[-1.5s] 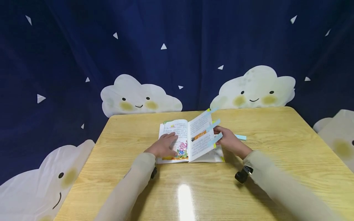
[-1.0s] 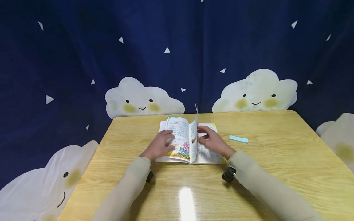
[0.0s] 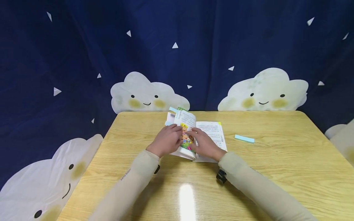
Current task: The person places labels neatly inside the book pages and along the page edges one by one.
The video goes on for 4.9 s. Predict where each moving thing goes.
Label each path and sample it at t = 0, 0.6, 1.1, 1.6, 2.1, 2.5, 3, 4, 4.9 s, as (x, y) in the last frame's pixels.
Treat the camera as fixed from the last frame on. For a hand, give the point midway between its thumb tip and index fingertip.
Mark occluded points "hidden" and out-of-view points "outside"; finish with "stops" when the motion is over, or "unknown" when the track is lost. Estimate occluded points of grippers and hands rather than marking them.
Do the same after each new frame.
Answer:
left hand: (183, 140) (188, 142) (191, 147) (191, 148) (187, 154) (190, 151) stops
right hand: (190, 138) (205, 149) (215, 153) (215, 153) (215, 154) (215, 154) (217, 154) (230, 138) (243, 138)

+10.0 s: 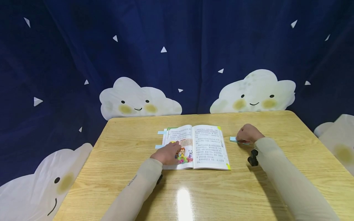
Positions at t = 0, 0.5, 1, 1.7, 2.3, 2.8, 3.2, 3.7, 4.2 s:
light blue sticky label: hidden (235, 139) (235, 138) (232, 135) (223, 132) (223, 129) (220, 129) (218, 130) (218, 131)
right hand: (241, 140) (240, 140) (239, 140) (233, 135) (224, 131) (224, 129) (222, 129) stops

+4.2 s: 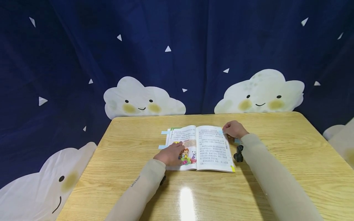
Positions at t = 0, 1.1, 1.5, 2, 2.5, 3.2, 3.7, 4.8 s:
right hand: (225, 132) (226, 128) (224, 133) (223, 132) (226, 132) (247, 138) (247, 142) (245, 141)

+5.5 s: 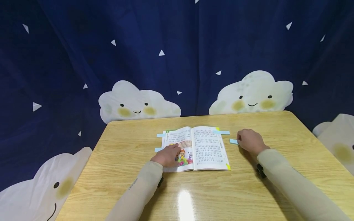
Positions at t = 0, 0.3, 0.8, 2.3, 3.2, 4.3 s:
right hand: (240, 141) (240, 141) (241, 140) (243, 143) (248, 144) (247, 144)

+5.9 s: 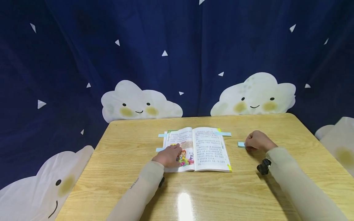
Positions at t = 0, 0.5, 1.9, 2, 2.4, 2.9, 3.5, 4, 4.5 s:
light blue sticky label: (243, 144) (243, 144) (221, 142) stops
right hand: (248, 145) (248, 146) (224, 141) (223, 141) (223, 142) (223, 143) (224, 143) (223, 142) (221, 144)

